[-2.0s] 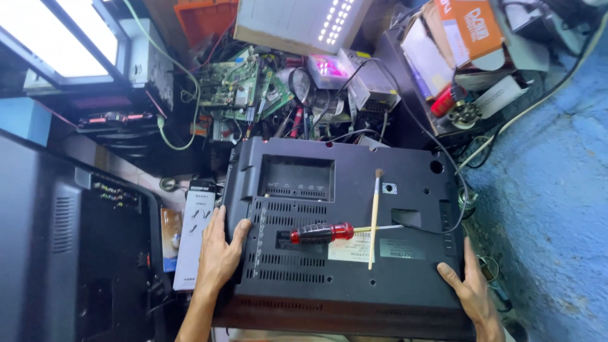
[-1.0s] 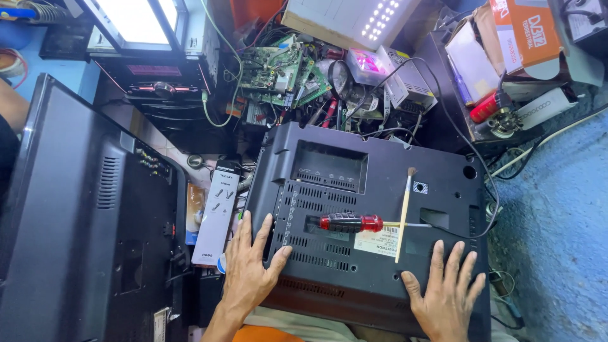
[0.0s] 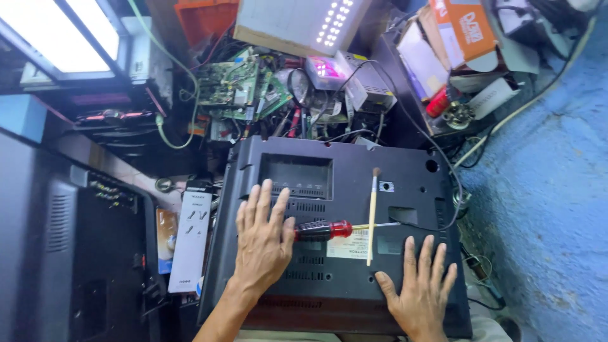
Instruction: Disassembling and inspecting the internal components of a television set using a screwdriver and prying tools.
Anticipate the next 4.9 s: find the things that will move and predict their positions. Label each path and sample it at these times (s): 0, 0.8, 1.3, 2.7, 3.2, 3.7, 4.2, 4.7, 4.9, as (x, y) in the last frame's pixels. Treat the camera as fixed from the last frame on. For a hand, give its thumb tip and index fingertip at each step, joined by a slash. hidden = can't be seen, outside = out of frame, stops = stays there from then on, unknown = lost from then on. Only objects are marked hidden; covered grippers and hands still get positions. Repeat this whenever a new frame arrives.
red and black screwdriver: (340, 229) (340, 229) (340, 229) (345, 231) (344, 207) (344, 199) (341, 180) (336, 177) (325, 181)
thin wooden paintbrush: (372, 217) (372, 217) (372, 217) (376, 186) (369, 201) (365, 197) (361, 194) (356, 199) (353, 200)
left hand: (291, 222)/(287, 191) (390, 218)/(378, 172) (379, 218)/(374, 175) (363, 195)/(364, 190) (358, 218)/(358, 204) (358, 210)/(354, 196) (354, 188)/(353, 180) (356, 187)/(353, 180) (347, 183)/(341, 178)
right hand: (380, 274)/(412, 238) (376, 273)/(410, 237) (376, 274)/(408, 239) (384, 230)/(388, 220) (383, 216)/(390, 208) (382, 217)/(394, 204) (374, 221)/(384, 196) (374, 221)/(385, 197) (369, 222)/(382, 198)

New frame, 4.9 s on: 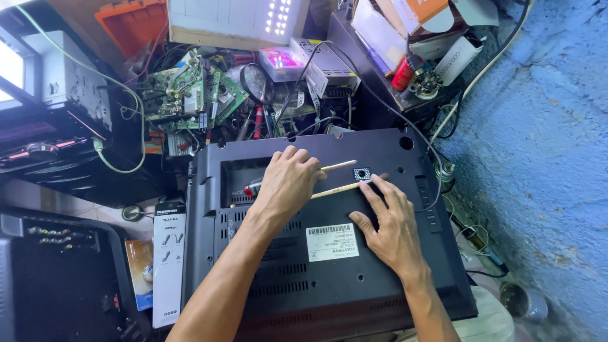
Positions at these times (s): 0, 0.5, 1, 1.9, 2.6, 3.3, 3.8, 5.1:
left hand: (321, 175)/(314, 171) (280, 177)/(278, 168) (278, 221)/(268, 204) (289, 291)/(273, 250) (288, 338)/(280, 304) outside (186, 298)/(188, 287) (188, 243)/(197, 245)
right hand: (350, 213)/(359, 184) (345, 221)/(348, 191) (371, 220)/(382, 194) (338, 311)/(363, 256) outside/(293, 306) outside (244, 330)/(234, 281) (197, 235)/(202, 237)

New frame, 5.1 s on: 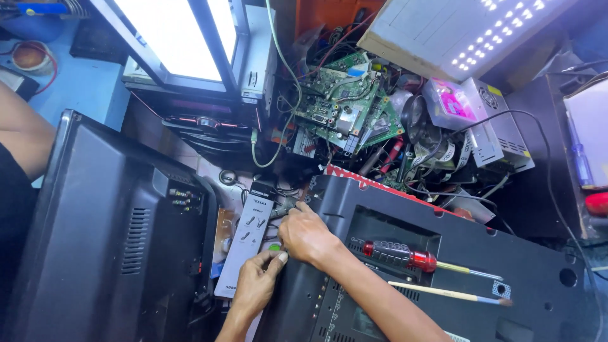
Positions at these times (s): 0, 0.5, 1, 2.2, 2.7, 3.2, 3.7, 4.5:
black television with white label: (427, 304) (428, 307) (425, 314) (425, 311) (425, 310) (421, 309) (421, 307) (417, 297)
left hand: (285, 256)/(290, 260) (298, 222)/(301, 222) (268, 299)/(274, 300) outside outside outside outside outside
right hand: (288, 243)/(292, 247) (298, 210)/(302, 208) (266, 285)/(275, 277) (256, 323)/(259, 321) (252, 335)/(256, 329) (247, 336)/(251, 332) outside outside

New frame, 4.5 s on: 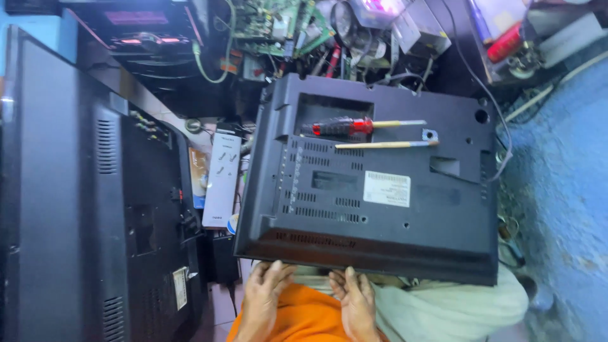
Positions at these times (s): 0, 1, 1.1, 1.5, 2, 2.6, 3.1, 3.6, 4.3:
black television with white label: (373, 181) (367, 185) (363, 185) (356, 184) (355, 184) (349, 184) (365, 174) (370, 176) (357, 177)
left hand: (277, 262)/(279, 264) (318, 267)/(318, 267) (314, 268)/(307, 270) (360, 272)/(359, 272) (379, 270)/(367, 263) (408, 279)/(401, 281) (482, 279)/(476, 263) (493, 286)/(479, 267) (472, 251)/(466, 235)
right hand: (349, 270)/(351, 278) (353, 275)/(351, 278) (373, 278)/(377, 284) (406, 279)/(397, 281) (407, 278)/(397, 280) (471, 287)/(457, 278) (491, 284)/(471, 275) (485, 286)/(467, 282) (491, 266)/(478, 267)

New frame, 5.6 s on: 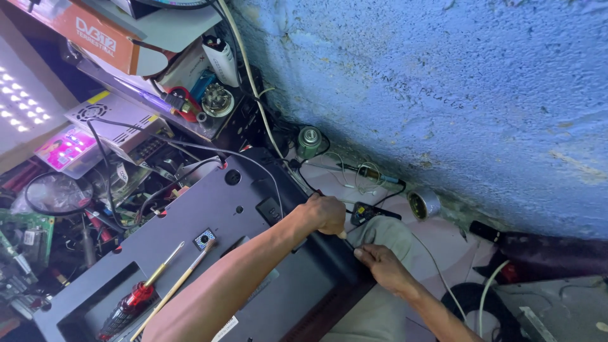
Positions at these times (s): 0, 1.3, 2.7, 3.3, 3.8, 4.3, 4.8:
black television with white label: (209, 299) (205, 298) (210, 265) (208, 258) (198, 275) (200, 312) (201, 308)
left hand: (337, 229)/(329, 231) (348, 246)/(336, 239) (243, 262)/(257, 255) (239, 252)/(246, 246) (247, 237)/(235, 222) (222, 213)/(195, 189) (245, 164)/(233, 169)
right hand: (355, 250)/(363, 264) (360, 260)/(354, 262) (285, 171)/(282, 161) (285, 169)/(283, 163) (279, 175)/(278, 161) (285, 210)/(296, 188) (296, 177)/(297, 180)

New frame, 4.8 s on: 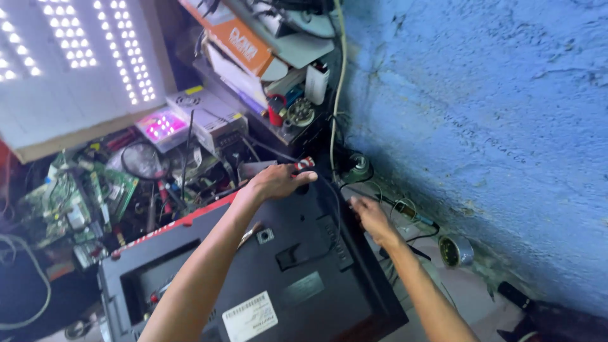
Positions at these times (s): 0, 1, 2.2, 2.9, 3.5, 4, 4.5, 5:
black television with white label: (242, 299) (254, 270) (244, 295) (248, 286) (239, 277) (240, 289) (241, 295) (243, 298)
left hand: (317, 174)/(297, 177) (330, 160)/(330, 163) (308, 151)/(323, 137) (285, 183)/(288, 177) (307, 174)/(301, 176) (309, 193)/(300, 183) (307, 190)/(300, 173) (303, 190)/(273, 194)
right hand: (349, 198)/(347, 201) (347, 201)/(349, 214) (337, 216)/(346, 203) (320, 167)/(316, 173) (328, 172)/(326, 175) (325, 176)/(327, 179) (357, 237)/(356, 234) (340, 199)/(340, 201)

